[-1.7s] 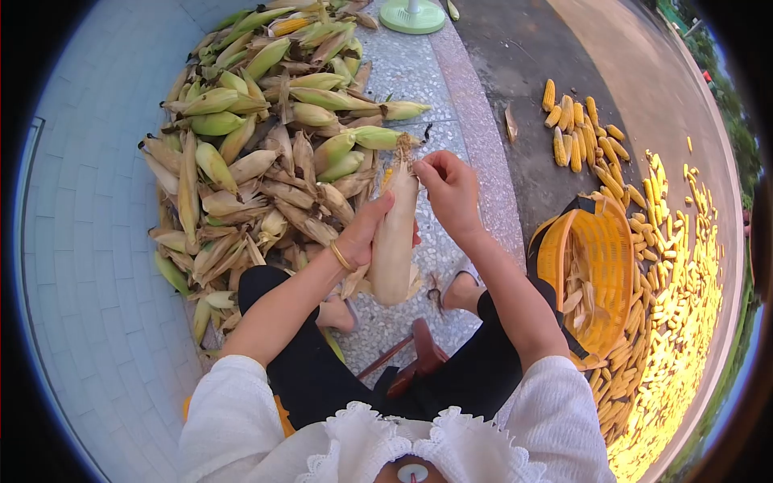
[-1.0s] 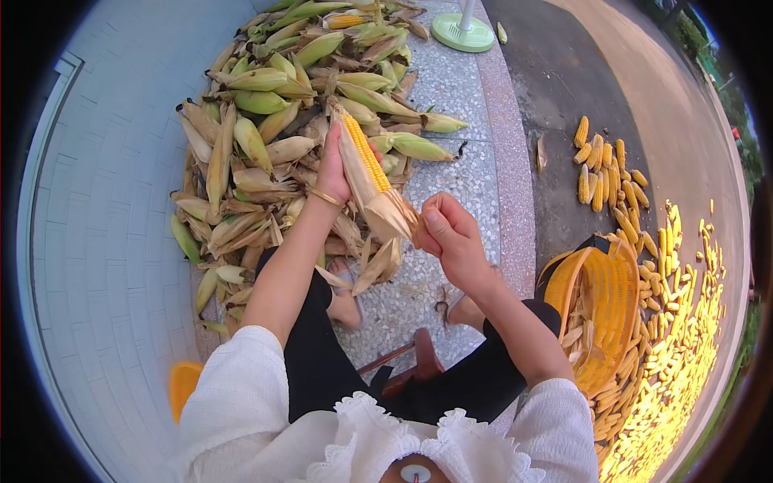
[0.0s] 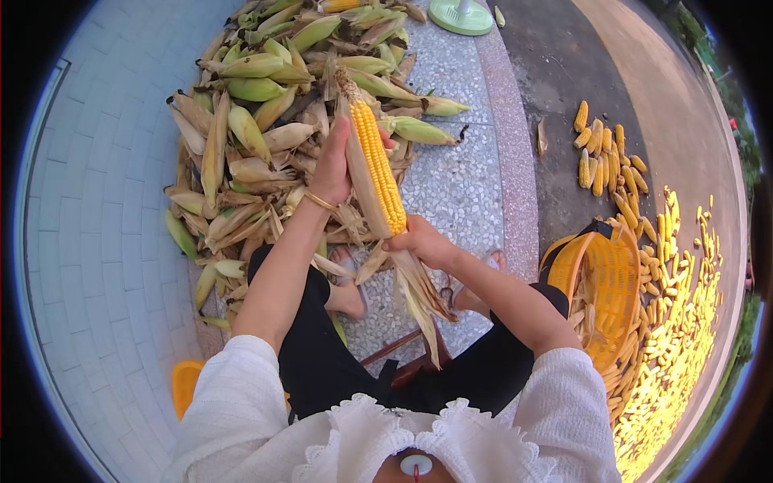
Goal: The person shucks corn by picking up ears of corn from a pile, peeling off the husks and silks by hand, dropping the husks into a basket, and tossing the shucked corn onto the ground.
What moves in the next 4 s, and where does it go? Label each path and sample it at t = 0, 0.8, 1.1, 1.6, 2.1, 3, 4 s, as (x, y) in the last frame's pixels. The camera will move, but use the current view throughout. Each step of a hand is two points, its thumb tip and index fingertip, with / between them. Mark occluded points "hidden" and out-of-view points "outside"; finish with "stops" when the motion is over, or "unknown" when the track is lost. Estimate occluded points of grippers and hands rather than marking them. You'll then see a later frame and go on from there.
large corn ear with pale husk: (376, 167) (389, 180) (413, 190) (378, 161) (400, 167) (391, 181) (325, 168)
bunch of pale corn husks: hidden (477, 225) (442, 219) (463, 229) (433, 208) (442, 193) (462, 245)
left hand: (341, 118)/(376, 127) (399, 205)/(401, 174) (428, 213)/(423, 172) (380, 153)/(392, 151) (405, 164)/(408, 149) (391, 163)/(405, 157) (291, 126)/(316, 135)
right hand: (388, 247)/(376, 230) (462, 190)/(466, 185) (441, 166)/(442, 170) (459, 167)/(462, 175) (429, 165)/(426, 163) (449, 157)/(447, 151) (453, 241)/(455, 238)

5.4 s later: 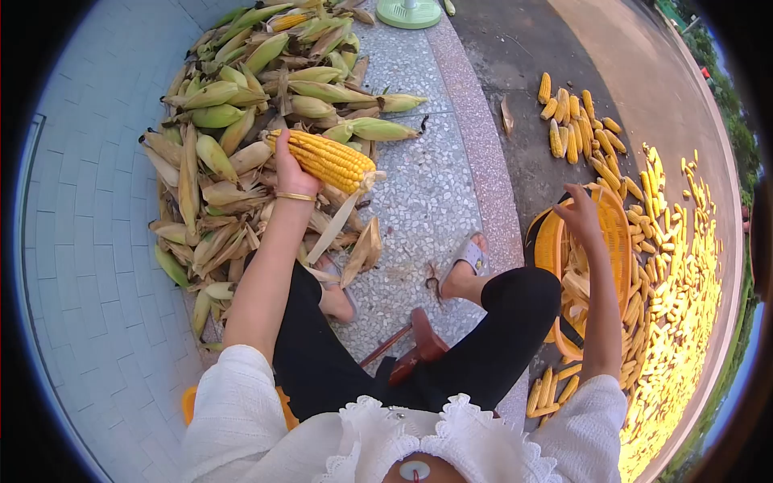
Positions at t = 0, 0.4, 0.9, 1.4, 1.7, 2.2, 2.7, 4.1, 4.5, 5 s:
large corn ear with pale husk: (324, 159) (313, 157) (320, 154) (378, 174) (427, 173) (634, 156) hidden hidden hidden hidden
small corn ear with brown husk: hidden hidden hidden hidden hidden (332, 190) (332, 190) (390, 193) (403, 186) (383, 176)
left hand: (284, 129)/(306, 131) (282, 130)/(296, 133) (291, 125)/(301, 128) (360, 137)/(368, 142) (412, 158)/(417, 165) (406, 186)/(407, 184) (363, 228)/(360, 215) (394, 191)/(400, 170) (412, 191)/(410, 168) (384, 160)/(383, 156)
right hand: (561, 215)/(569, 189) (382, 201)/(381, 216) (429, 207)/(430, 226) (524, 220)/(535, 188) (440, 187)/(433, 184) (641, 159)/(633, 163) (400, 132)/(400, 131) (410, 150)/(406, 148) (425, 151)/(420, 153) (398, 161)/(401, 163)

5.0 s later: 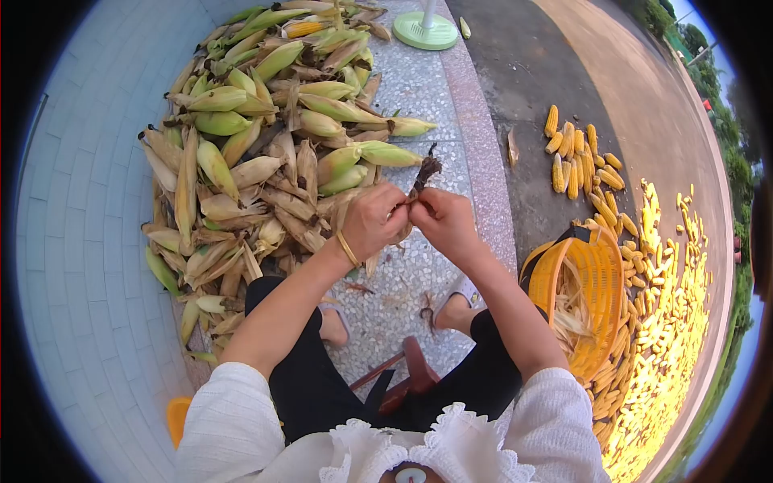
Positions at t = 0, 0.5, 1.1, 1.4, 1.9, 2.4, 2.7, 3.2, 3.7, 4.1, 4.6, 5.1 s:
small corn ear with brown husk: (399, 217) (392, 212) (354, 170) (351, 188) (329, 238) (412, 217) (413, 199) (390, 141) (395, 164) (363, 174) (312, 161) (359, 168)
bunch of brown corn husks: hidden hidden hidden hidden hidden hidden hidden hidden hidden hidden (366, 244) (396, 279)
left hand: (404, 205)/(402, 200) (392, 179)/(393, 179) (322, 152)/(329, 150) (339, 149)/(348, 156) (255, 181)/(256, 185) (325, 192)/(299, 156) (405, 244)/(405, 188) (397, 171)/(400, 165) (400, 211)/(400, 175) (383, 179)/(376, 176) (329, 158)/(325, 159) (384, 181)/(365, 165)
right hand: (417, 207)/(420, 208) (424, 182)/(418, 181) (385, 224)/(382, 214) (362, 204)/(358, 198) (391, 270)/(383, 277) (470, 189)/(462, 205) (488, 147)/(477, 155) (426, 184)/(417, 195) (471, 198)/(474, 166) (373, 220)/(386, 212) (402, 262)/(409, 217) (378, 227)/(390, 223)

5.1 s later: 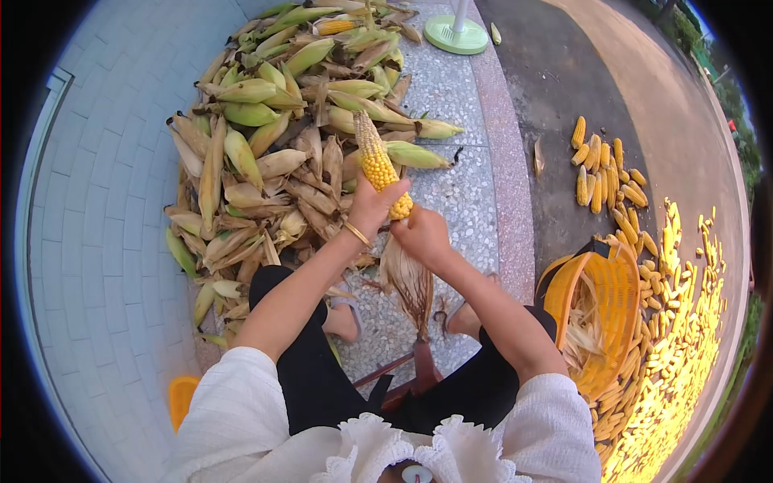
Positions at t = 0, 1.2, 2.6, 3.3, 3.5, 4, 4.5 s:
plump corn ear with brown husk: (321, 222) (321, 222) (321, 222) (321, 222) (321, 225) (362, 251) (417, 243)
bunch of brown corn husks: (411, 278) (374, 322) (599, 308) hidden hidden hidden hidden
left hand: (405, 180)/(388, 163) (374, 199)/(374, 192) (384, 221)/(386, 203) (277, 168)/(276, 160) (279, 166)/(279, 158) (384, 222)/(384, 202) (437, 237)/(430, 207)
right hand: (397, 225)/(409, 222) (654, 261)/(649, 268) (609, 310)/(611, 304) (334, 251)/(345, 239) (340, 254)/(354, 243) (397, 277)/(397, 262) (441, 209)/(441, 211)

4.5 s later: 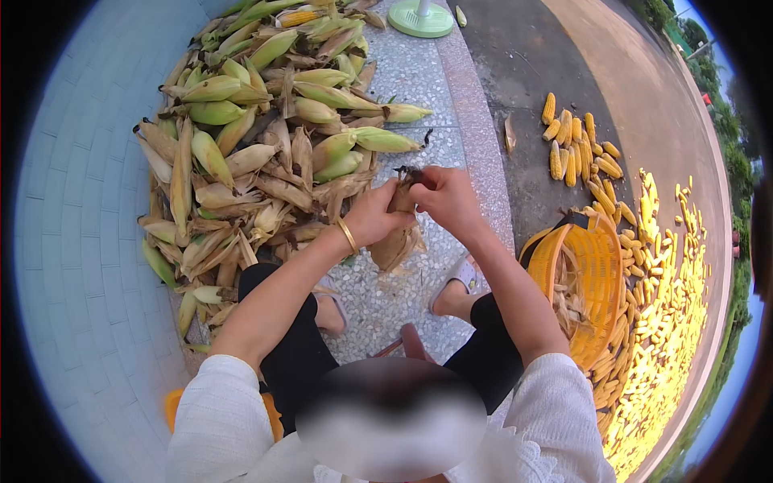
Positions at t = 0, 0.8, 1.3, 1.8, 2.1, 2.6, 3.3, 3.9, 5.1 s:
plump corn ear with brown husk: (396, 223) (387, 207) (260, 218) (277, 210) (281, 180) (319, 175) (324, 262) (422, 254) (395, 216)
long dry outer corn husks: hidden hidden hidden hidden hidden hidden (398, 248) (513, 198) hidden
left hand: (415, 218)/(405, 189) (348, 124)/(367, 131) (234, 146)/(252, 154) (248, 126)/(271, 140) (271, 118)/(292, 117) (355, 153)/(332, 138) (374, 224)/(376, 193) (395, 217)/(395, 197) (377, 169)/(398, 180)
right hand: (417, 189)/(417, 191) (397, 160)/(384, 152) (390, 281)/(388, 286) (355, 247)/(359, 208) (357, 222)/(358, 205) (367, 227)/(387, 211) (386, 279)/(383, 272) (555, 227)/(558, 217) (425, 174)/(423, 177)

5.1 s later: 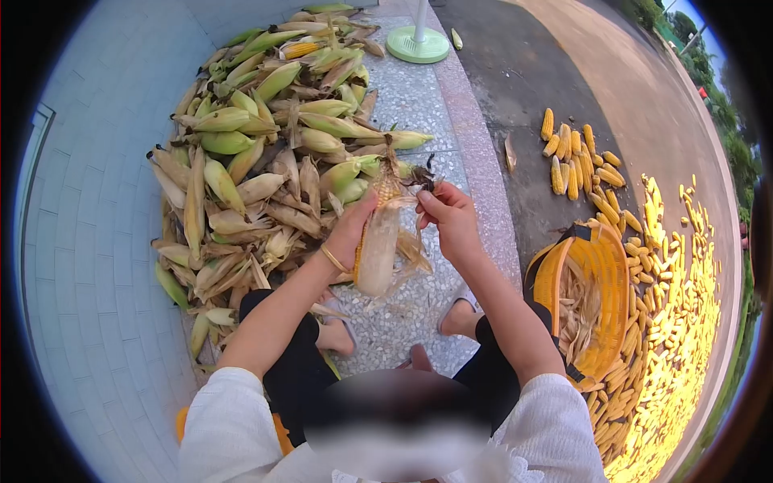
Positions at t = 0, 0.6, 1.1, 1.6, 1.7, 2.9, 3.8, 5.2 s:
plump corn ear with brown husk: (380, 232) (311, 197) (306, 194) (327, 199) (347, 205) (401, 216) (393, 211) (440, 222)
inner corn husks with dark silk: hidden (368, 257) (384, 286) (622, 328) hidden hidden hidden hidden
left hand: (376, 194)/(397, 204) (279, 163)/(305, 167) (253, 177)/(272, 175) (298, 156)/(332, 161) (322, 163)/(369, 163) (404, 200)/(411, 183) (404, 213)/(395, 175) (405, 202)/(405, 222)
right hand: (420, 197)/(419, 200) (401, 246)/(400, 252) (441, 264)/(437, 266) (602, 304)/(607, 293) (569, 251)/(574, 236) (408, 189)/(415, 194) (430, 179)/(432, 177) (446, 211)/(429, 225)

